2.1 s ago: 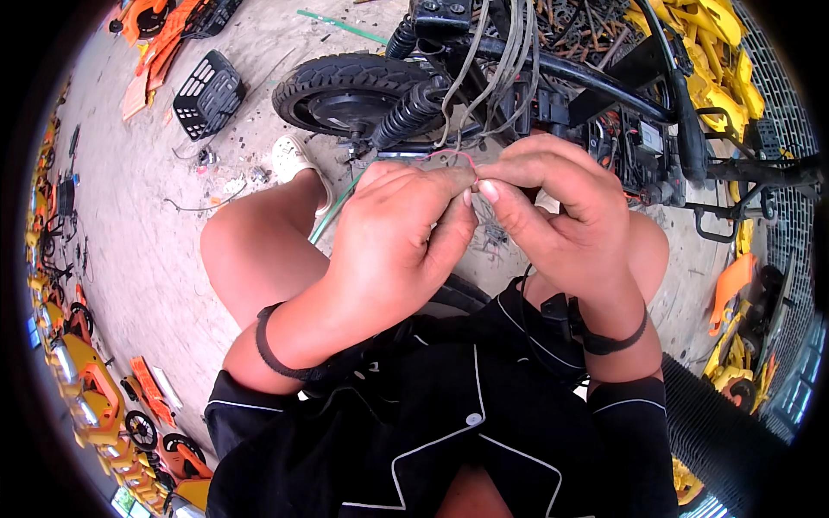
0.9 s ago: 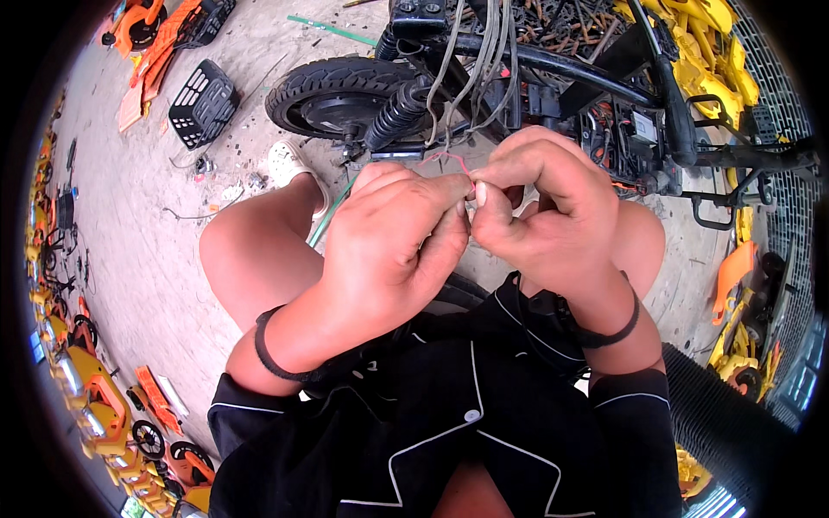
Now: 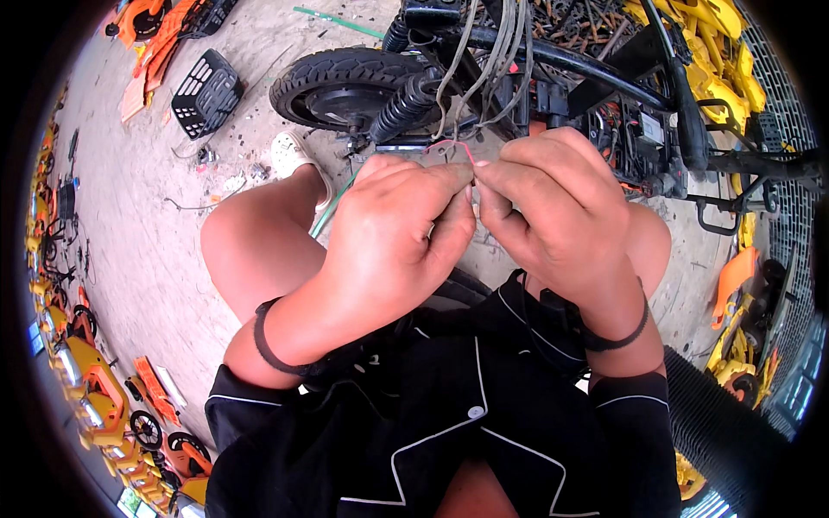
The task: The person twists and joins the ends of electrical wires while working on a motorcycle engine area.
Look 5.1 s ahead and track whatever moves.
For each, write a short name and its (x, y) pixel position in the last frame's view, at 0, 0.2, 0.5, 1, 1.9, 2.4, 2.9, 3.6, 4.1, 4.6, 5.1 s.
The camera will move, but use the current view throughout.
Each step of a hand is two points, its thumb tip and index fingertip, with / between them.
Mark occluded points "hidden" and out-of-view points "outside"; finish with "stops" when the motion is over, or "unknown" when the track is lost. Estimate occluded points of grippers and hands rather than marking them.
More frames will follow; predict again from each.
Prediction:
thin red wire: (468, 152) (470, 158) (492, 178) (488, 167) (473, 167) (474, 179) (475, 150) (473, 179) (480, 189) (476, 161) (485, 159)
left hand: (462, 204)/(466, 184) (463, 206)/(466, 186) (460, 211)/(477, 194) (471, 190)/(482, 174) (471, 195)/(479, 135) (462, 196)/(483, 135) (466, 190)/(463, 168) (466, 193)/(465, 193) (466, 208)/(465, 205) (457, 179)/(461, 178) (460, 185)/(465, 185)
right hand: (488, 185)/(484, 170) (490, 184)/(490, 174) (510, 173)/(519, 159) (504, 185)/(507, 166) (481, 186)/(474, 162) (487, 174)/(473, 165) (480, 171)/(481, 162) (481, 174)/(486, 167) (513, 139)/(516, 136) (503, 187)/(491, 157) (505, 156)/(496, 142)

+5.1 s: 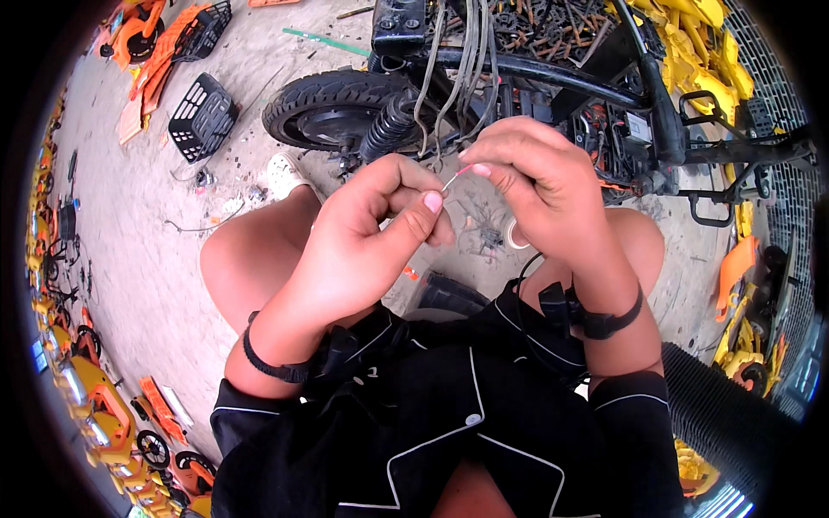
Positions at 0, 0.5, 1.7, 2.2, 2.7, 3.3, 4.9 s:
thin red wire: (461, 171) (451, 172) (432, 153) (444, 169) (450, 174) (444, 170) (464, 189)
left hand: (438, 198)/(444, 197) (444, 193)/(461, 180) (440, 191)/(449, 174) (433, 198)/(444, 187) (435, 202)/(445, 196) (440, 200)/(447, 184) (439, 205)/(446, 194)
right hand: (481, 167)/(471, 154) (467, 168)/(457, 154) (448, 180)/(450, 158) (454, 182)/(453, 167) (459, 179)/(461, 165) (487, 180)/(490, 175) (484, 184)/(483, 175)

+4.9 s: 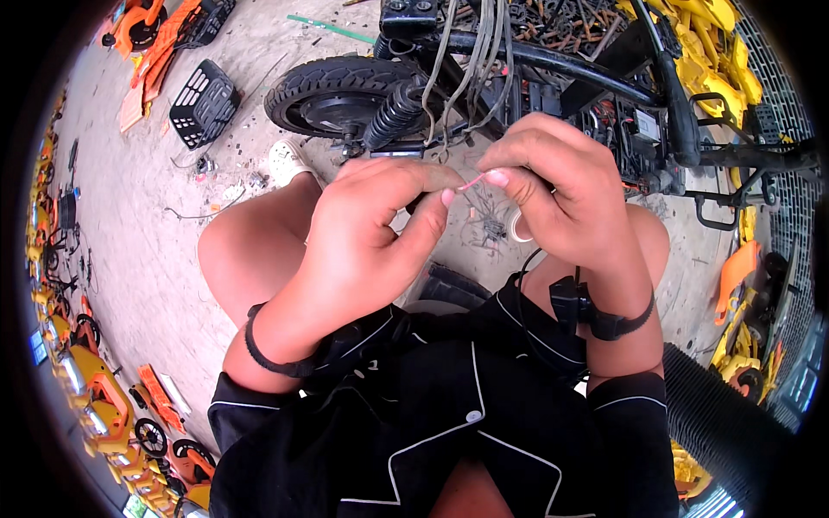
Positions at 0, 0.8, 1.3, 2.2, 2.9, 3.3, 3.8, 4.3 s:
thin red wire: (473, 181) (463, 148) (473, 179) (462, 155) (456, 152) (456, 162) (469, 183) (462, 166)
left hand: (445, 198)/(453, 186) (459, 190)/(468, 171) (455, 200)/(464, 184) (445, 184)/(464, 179) (449, 192)/(454, 176) (447, 198)/(450, 185) (443, 198)/(447, 190) (445, 185)/(450, 176)
right hand: (494, 177)/(492, 168) (480, 176)/(478, 155) (494, 181)/(479, 164) (475, 178)/(477, 160) (469, 187)/(474, 166) (466, 186)/(477, 175) (492, 168)/(496, 156) (474, 184)/(478, 170)

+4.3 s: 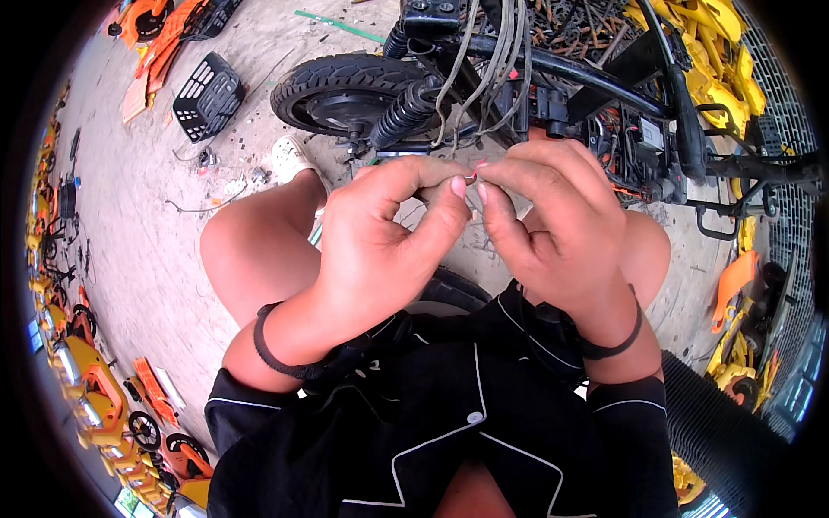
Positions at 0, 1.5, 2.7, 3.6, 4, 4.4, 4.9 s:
thin red wire: (475, 170) (475, 166) (468, 158) (465, 157) (480, 194) (461, 164) (462, 156)
left hand: (457, 188)/(463, 178) (458, 187)/(469, 178) (467, 192)/(488, 191) (456, 202)/(468, 182) (456, 211)/(468, 196) (455, 195)/(472, 187) (456, 196)/(466, 183)
right hand: (486, 188)/(492, 175) (483, 187)/(477, 169) (497, 156)/(496, 145) (477, 193)/(487, 179) (496, 180)/(502, 171) (481, 187)/(479, 169) (481, 189)/(481, 173)

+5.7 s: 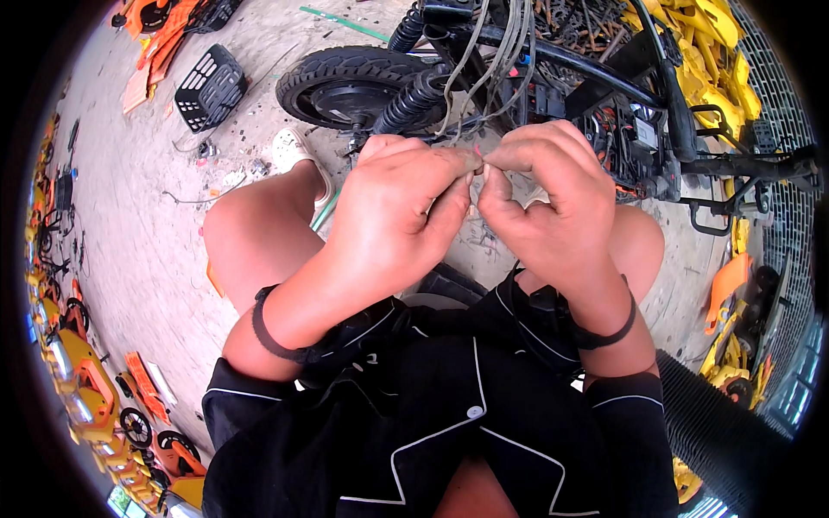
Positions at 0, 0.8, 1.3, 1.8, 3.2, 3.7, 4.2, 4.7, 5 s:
thin red wire: (478, 153) (505, 172) (497, 144) (490, 133) (495, 135) (495, 132) (492, 145) (486, 152) (495, 147)
left hand: (458, 183)/(476, 165) (477, 191)/(492, 175) (477, 175)/(492, 151) (468, 178)/(487, 145) (461, 186)/(490, 146) (459, 190)/(487, 144) (485, 179)/(491, 149) (473, 173)/(482, 164) (474, 168)/(488, 156)
right hand: (491, 175)/(499, 163) (506, 187)/(516, 175) (505, 168)/(513, 140) (498, 163)/(508, 148) (506, 158)/(509, 137) (507, 159)/(511, 141) (499, 171)/(503, 154) stops

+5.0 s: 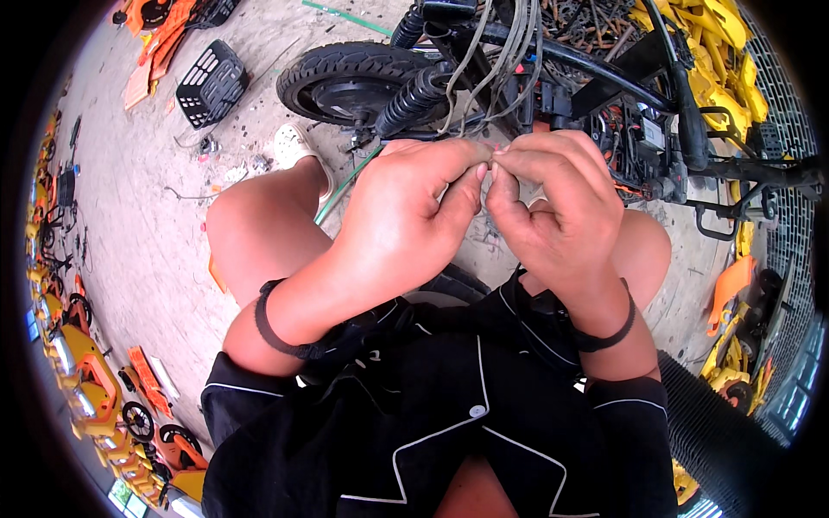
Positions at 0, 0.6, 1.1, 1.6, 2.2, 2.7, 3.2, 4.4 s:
thin red wire: (497, 150) (491, 152) (491, 138) (489, 157) (498, 145) (502, 143) (489, 148) (478, 141)
left hand: (475, 171)/(490, 158) (475, 170)/(490, 154) (480, 171)/(494, 151) (479, 177)/(493, 160) (472, 181)/(491, 161) (492, 180)/(503, 157) (491, 164)/(507, 168) (474, 178)/(488, 158)
right hand: (498, 170)/(506, 161) (497, 171)/(500, 147) (497, 165)/(503, 142) (497, 162)/(504, 152) (507, 135)/(499, 131) (511, 144)/(510, 130) (499, 166)/(500, 147) (497, 178)/(498, 140)

